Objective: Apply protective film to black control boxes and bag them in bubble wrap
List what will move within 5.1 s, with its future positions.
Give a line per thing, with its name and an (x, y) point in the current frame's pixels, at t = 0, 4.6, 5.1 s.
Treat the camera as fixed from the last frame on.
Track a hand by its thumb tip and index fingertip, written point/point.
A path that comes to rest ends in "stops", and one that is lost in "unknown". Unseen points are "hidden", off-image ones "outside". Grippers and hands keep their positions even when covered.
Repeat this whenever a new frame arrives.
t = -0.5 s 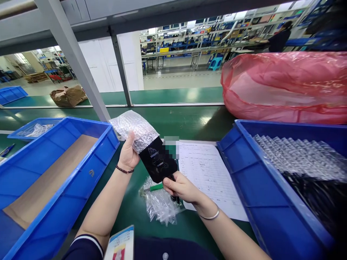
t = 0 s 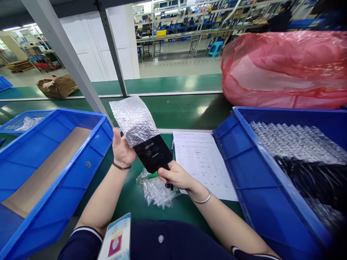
stack of white bubble wrap bags: hidden (260, 85) (300, 56)
left hand: (120, 124)/(139, 125) (132, 154)/(128, 144) (133, 146)/(123, 138)
right hand: (156, 169)/(166, 183) (251, 92)/(256, 88) outside/(329, 47)

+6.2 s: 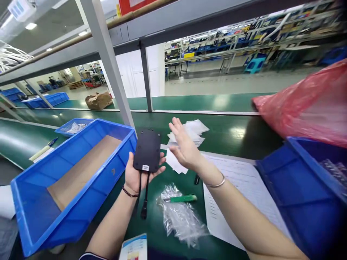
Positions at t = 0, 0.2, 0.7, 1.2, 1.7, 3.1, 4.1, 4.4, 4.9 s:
black control box with cables: (147, 151) (150, 149) (152, 156) (162, 164) (145, 165) (165, 181) (168, 181) stops
green utility knife: (181, 199) (181, 199) (181, 199) (181, 199) (181, 199) (189, 168) stops
left hand: (134, 149)/(156, 149) (138, 153)/(159, 150) (138, 158)/(161, 155) (156, 165)/(151, 150) (133, 153)/(155, 151) (152, 164)/(174, 167) (155, 163)/(178, 168) stops
right hand: (166, 146)/(167, 124) (138, 215)/(132, 171) (174, 157)/(174, 144) (160, 194)/(160, 176) (195, 177)/(191, 179) (188, 167)/(183, 166) stops

